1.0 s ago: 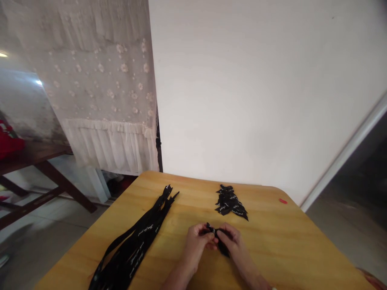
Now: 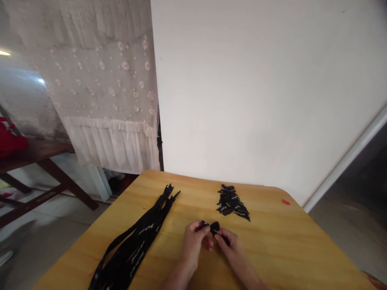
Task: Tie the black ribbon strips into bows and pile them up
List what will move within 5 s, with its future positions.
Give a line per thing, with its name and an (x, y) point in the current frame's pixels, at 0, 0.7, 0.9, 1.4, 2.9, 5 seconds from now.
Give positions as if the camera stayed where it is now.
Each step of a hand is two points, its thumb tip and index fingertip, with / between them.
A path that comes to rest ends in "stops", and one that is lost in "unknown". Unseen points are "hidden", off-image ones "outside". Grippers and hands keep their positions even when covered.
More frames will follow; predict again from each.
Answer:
black ribbon bow: (213, 228) (212, 228) (216, 231) stops
left hand: (211, 226)/(210, 227) (212, 228)/(209, 226) (214, 231)/(211, 228) (218, 233)/(216, 231) (211, 225)/(212, 233) (218, 236)/(213, 231)
right hand: (214, 234)/(215, 242) (218, 231)/(216, 237) (223, 227)/(224, 239) (218, 231)/(218, 237) (217, 233)/(219, 240) (221, 231)/(223, 242)

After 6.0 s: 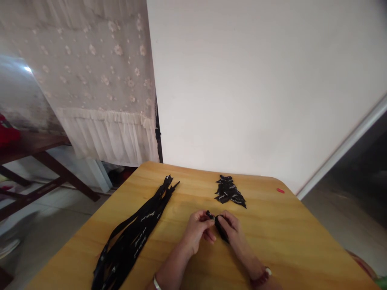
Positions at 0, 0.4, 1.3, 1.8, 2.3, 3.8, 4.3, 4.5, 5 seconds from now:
black ribbon bow: (216, 219) (216, 219) (219, 217) (217, 217) (214, 219) (210, 212) (214, 219) (214, 219) (215, 222)
left hand: (216, 220)/(213, 218) (216, 221)/(212, 216) (211, 215)/(208, 216) (203, 209)/(202, 209) (217, 224)/(216, 220) (210, 213)/(208, 213) (217, 221)/(214, 217) (218, 222)/(216, 219) (215, 215)/(216, 220)

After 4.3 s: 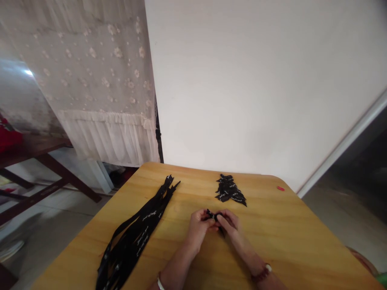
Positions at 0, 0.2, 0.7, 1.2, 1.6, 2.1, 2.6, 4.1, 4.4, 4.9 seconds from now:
left hand: (217, 219)/(215, 215) (218, 220)/(217, 216) (215, 213)/(216, 217) (212, 211)/(214, 218) (216, 218)/(214, 218) (216, 217)/(214, 218) (209, 209)/(211, 217) (207, 208)/(211, 211) (215, 216)/(214, 214) (213, 214)/(211, 214)

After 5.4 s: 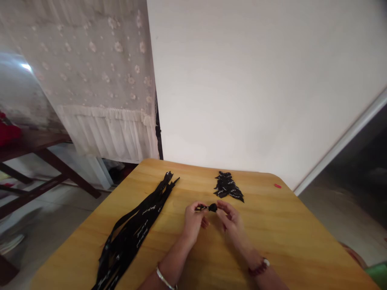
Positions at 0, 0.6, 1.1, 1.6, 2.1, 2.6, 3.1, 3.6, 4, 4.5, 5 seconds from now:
black ribbon bow: (210, 208) (213, 211) (217, 209) (215, 211) (212, 209) (212, 207) (221, 230) (220, 229) (220, 222) (214, 213) (212, 213)
left hand: (209, 208)/(207, 207) (210, 210)/(209, 205) (204, 205)/(204, 204) (216, 214)/(215, 211) (212, 208)/(211, 210) (211, 208)/(210, 207) (222, 226)/(223, 228) (222, 228)/(223, 231) (221, 225)/(222, 225) (213, 211)/(210, 211) (211, 211)/(210, 210)
right hand: (218, 211)/(217, 203) (216, 210)/(217, 216) (220, 207)/(223, 215) unknown

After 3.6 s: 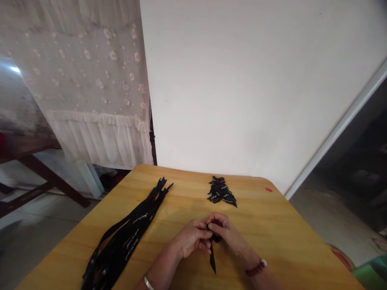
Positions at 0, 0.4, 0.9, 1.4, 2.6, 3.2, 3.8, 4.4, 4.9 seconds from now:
black ribbon bow: (213, 237) (212, 229) (206, 220) (205, 220) (204, 221) (206, 221) stops
left hand: (214, 236)/(215, 238) (213, 233)/(215, 232) (206, 218)/(203, 218) (204, 218)/(202, 217) (201, 211)/(204, 219) (209, 223)/(206, 221) (207, 222)/(205, 222) (207, 224)/(203, 215) (208, 224)/(205, 216)
right hand: (209, 226)/(208, 227) (210, 219)/(209, 223) (214, 212)/(214, 220) (210, 217)/(208, 221) (208, 218)/(212, 224) (209, 218)/(213, 224) (213, 214)/(210, 225) (206, 222)/(206, 222) (209, 220)/(211, 225)

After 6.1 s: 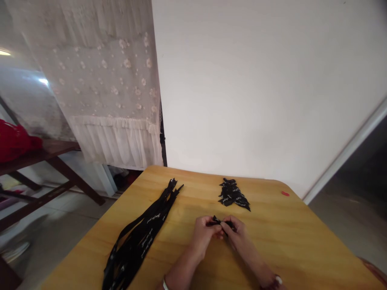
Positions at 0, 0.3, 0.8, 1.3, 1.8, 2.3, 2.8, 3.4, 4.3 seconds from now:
black ribbon bow: (221, 223) (220, 223) (218, 221) (218, 223) (216, 224) (219, 223) (216, 220) (215, 218) (220, 224)
left hand: (223, 226)/(222, 224) (220, 222)/(219, 223) (217, 220)/(216, 220) (220, 221)/(221, 223) (214, 213)/(216, 222) (221, 225)/(219, 223) (215, 218)/(214, 219) (214, 217)/(211, 217) (221, 222)/(218, 223)

